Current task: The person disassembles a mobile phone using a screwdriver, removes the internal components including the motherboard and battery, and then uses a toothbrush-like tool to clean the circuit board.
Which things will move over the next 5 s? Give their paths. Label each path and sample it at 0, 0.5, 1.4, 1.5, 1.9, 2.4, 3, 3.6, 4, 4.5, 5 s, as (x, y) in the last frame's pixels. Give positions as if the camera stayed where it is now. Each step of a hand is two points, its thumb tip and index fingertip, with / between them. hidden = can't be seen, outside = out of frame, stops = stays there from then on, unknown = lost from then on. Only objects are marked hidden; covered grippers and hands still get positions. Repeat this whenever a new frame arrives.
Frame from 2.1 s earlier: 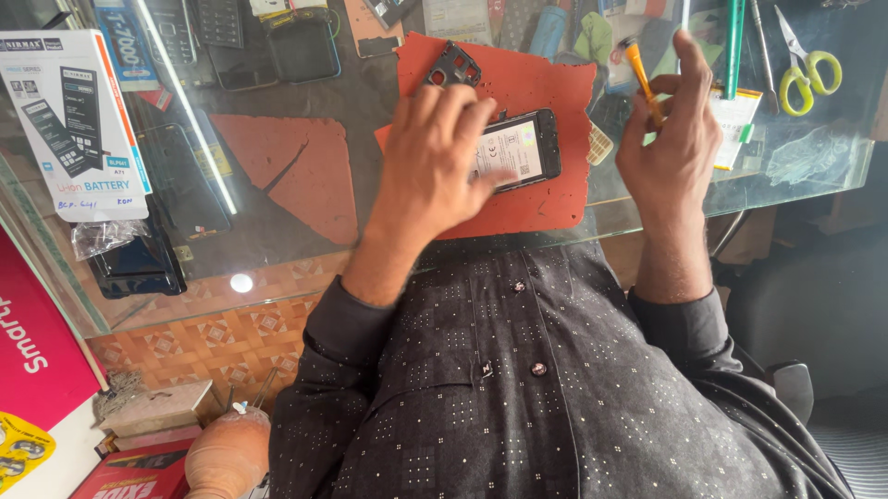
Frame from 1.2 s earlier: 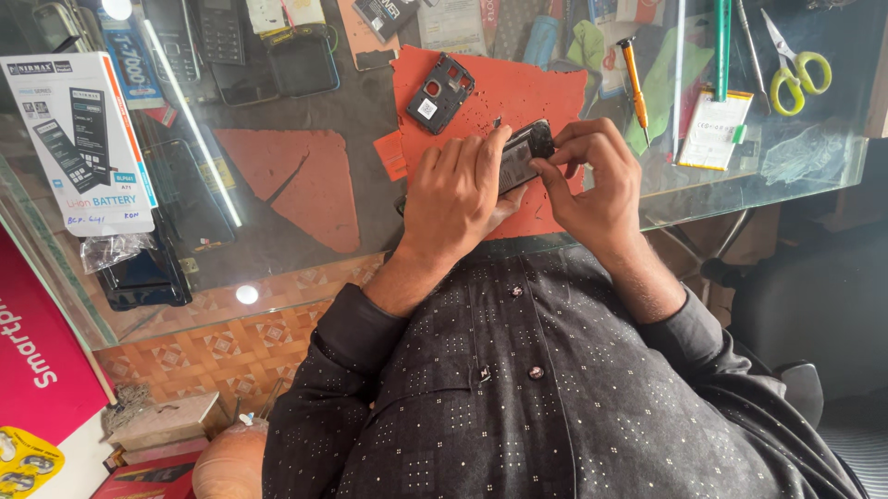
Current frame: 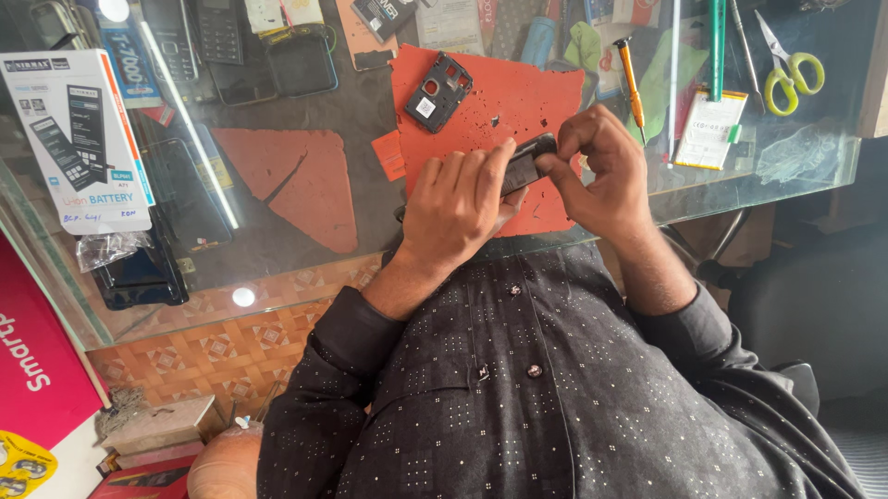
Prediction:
opened smartphone: (512, 169) (498, 169) (502, 166) (503, 163) (499, 152) (492, 145) (491, 142) (445, 144) stops
narrow black plastic phone cover: (547, 146) (544, 152) (545, 151) (547, 147) (536, 131) (528, 129) (527, 95) (541, 98) stops
small green circuit board: hidden hidden hidden hidden hidden (537, 181) (537, 181) (568, 167) (560, 172) (535, 186) (525, 199)
left hand: (521, 176)/(502, 134) (537, 181)/(474, 140) (536, 175)/(480, 143) (537, 171)/(480, 139) (539, 163)/(481, 107) (480, 129)/(474, 108) (486, 135)/(476, 103) (539, 181)/(528, 149) (545, 169)/(541, 153) (485, 154)/(490, 136) (472, 136)/(478, 109)
right hand: (539, 163)/(566, 145) (534, 168)/(569, 154) (541, 165)/(563, 172) (537, 157)/(574, 152) (550, 145)/(560, 138) (543, 143)/(559, 139) (563, 136)/(563, 111) (579, 178)/(586, 171) (567, 171)/(568, 165) (560, 195)/(553, 184) outside

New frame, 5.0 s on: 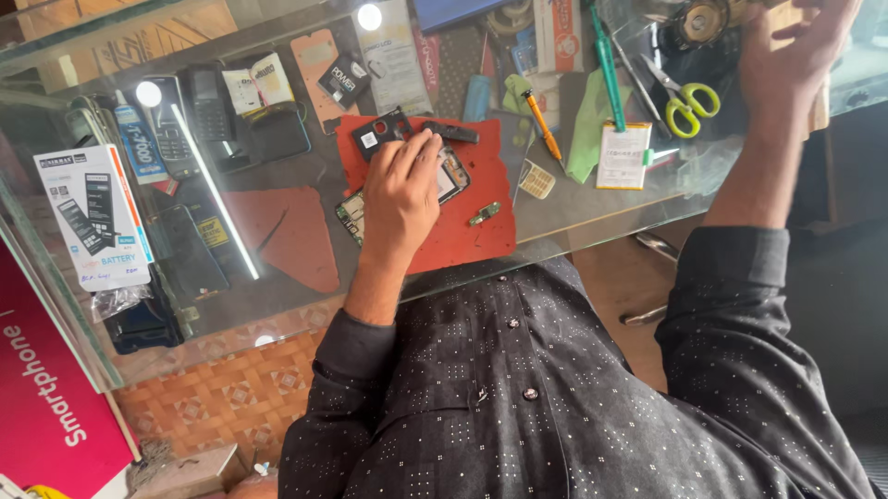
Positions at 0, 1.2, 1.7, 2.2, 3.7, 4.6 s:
small green circuit board: (484, 213) (479, 167) (479, 166) (482, 164) (487, 164) (480, 159)
stained squeeze bottle with nozzle: (788, 17) (542, 197) (535, 200) (522, 209) (532, 207) (532, 200)
left hand: (433, 161)/(436, 138) (477, 187)/(466, 165) (476, 183)/(467, 173) (455, 189)/(462, 171) (476, 177)/(469, 164) (470, 169)/(460, 162)
right hand: (769, 23)/outside (543, 220)/(557, 181) (539, 221)/(555, 181) (525, 231)/(537, 192) (535, 229)/(549, 190) (534, 221)/(551, 182)

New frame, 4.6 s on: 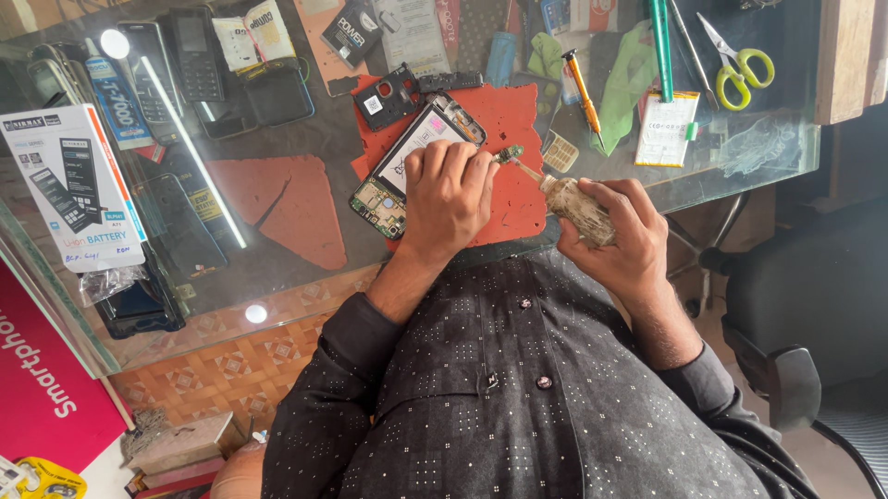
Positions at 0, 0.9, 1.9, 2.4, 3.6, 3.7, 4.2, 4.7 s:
stained squeeze bottle with nozzle: (579, 209) (558, 204) (845, 2) outside (842, 8) stops
green toothbrush: (662, 44) (662, 44) (662, 44) (662, 44) (543, 169) (534, 179) (541, 180) (535, 193)
right hand: (565, 221)/(586, 180) (546, 214)/(566, 175) (785, 31)/outside (805, 15)/outside (585, 160)/(593, 115) (556, 201)/(541, 162) (565, 203)/(554, 172) (554, 212)/(542, 183)

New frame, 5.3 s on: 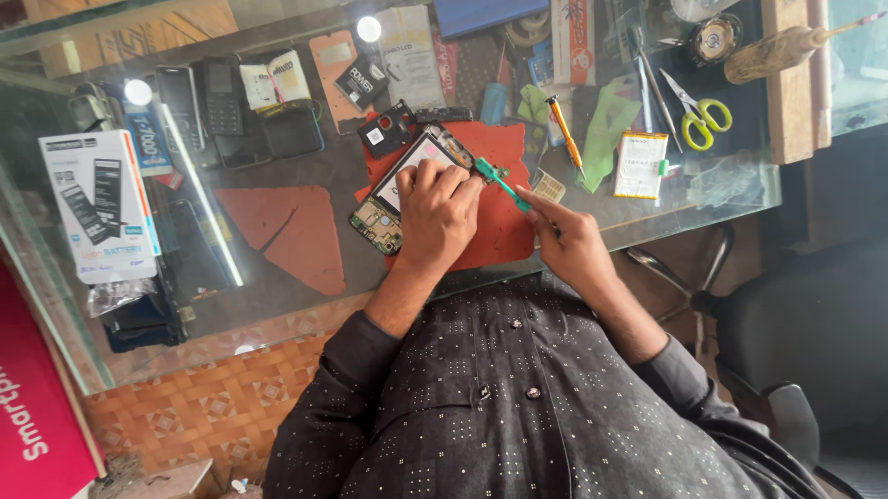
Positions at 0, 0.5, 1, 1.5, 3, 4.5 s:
green toothbrush: (515, 197) (538, 203) (532, 209) (522, 204) (526, 206) (552, 185)
right hand: (534, 217)/(524, 191) (555, 225)/(544, 197) (551, 233)/(541, 203) (542, 226)/(530, 197) (551, 219)/(542, 198) (566, 212)/(577, 215)

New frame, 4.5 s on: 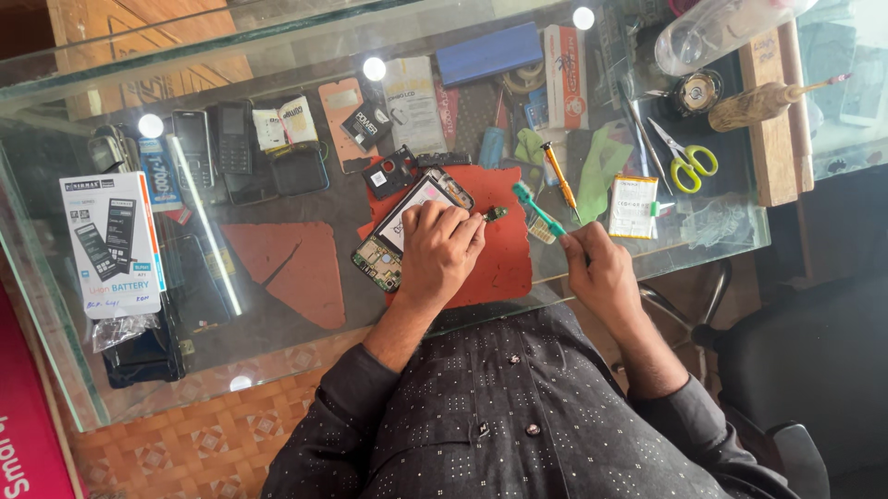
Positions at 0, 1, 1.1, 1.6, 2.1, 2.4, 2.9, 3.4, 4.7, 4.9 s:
green toothbrush: (547, 219) (538, 224) (524, 242) (559, 201) (517, 208) (526, 210) (517, 237) (509, 233) stops
left hand: (483, 222)/(478, 219) (482, 224)/(477, 219) (483, 225)/(479, 218) (480, 229)/(475, 229) (502, 245)/(498, 221) (493, 237)/(488, 223) (498, 237)/(489, 232) (494, 235)/(487, 228) (493, 227)/(480, 239) (491, 227)/(478, 239)
right hand: (560, 245)/(570, 249) (555, 248)/(564, 249) (550, 253)/(559, 252) (570, 235)/(573, 223) (508, 240)/(512, 244) (537, 238)/(539, 202) (537, 282)/(520, 238) (529, 282)/(514, 234) (528, 280)/(516, 233) (530, 275)/(519, 231)

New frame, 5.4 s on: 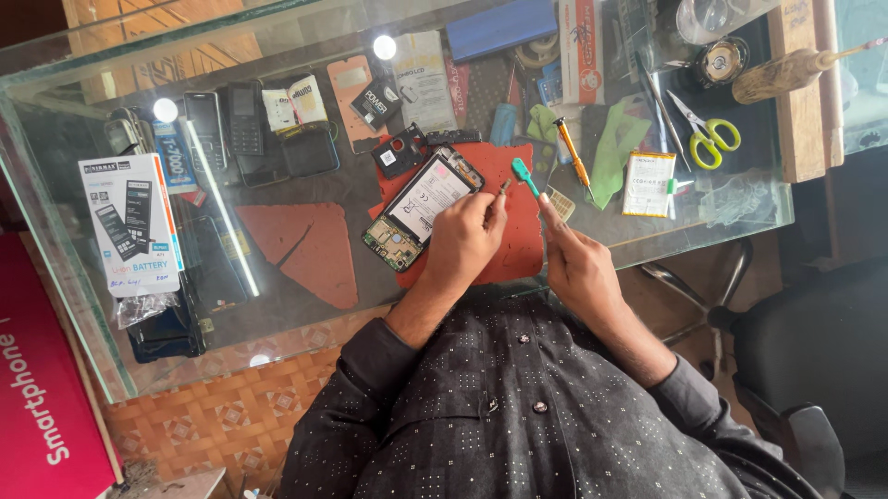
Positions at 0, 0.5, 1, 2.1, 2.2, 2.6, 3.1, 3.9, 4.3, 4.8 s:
green toothbrush: (536, 193) (525, 222) (537, 190) (521, 195) (520, 193) (517, 210) (537, 199) (533, 226) (533, 218) (518, 216)
left hand: (505, 200)/(491, 211) (497, 197)/(492, 201) (499, 196)/(493, 203) (496, 194)/(489, 203) (496, 194)/(490, 202) (496, 195)/(488, 206) (520, 210)/(493, 206) (504, 195)/(492, 144) (509, 199)/(493, 148) (507, 210)/(497, 151)
right hand: (551, 241)/(543, 196) (540, 265)/(531, 218) (543, 239)/(542, 193) (534, 247)/(527, 194) (533, 245)/(526, 192) (531, 257)/(526, 206) (549, 243)/(545, 194) (550, 275)/(539, 224) (553, 270)/(538, 218) (542, 262)/(522, 214)

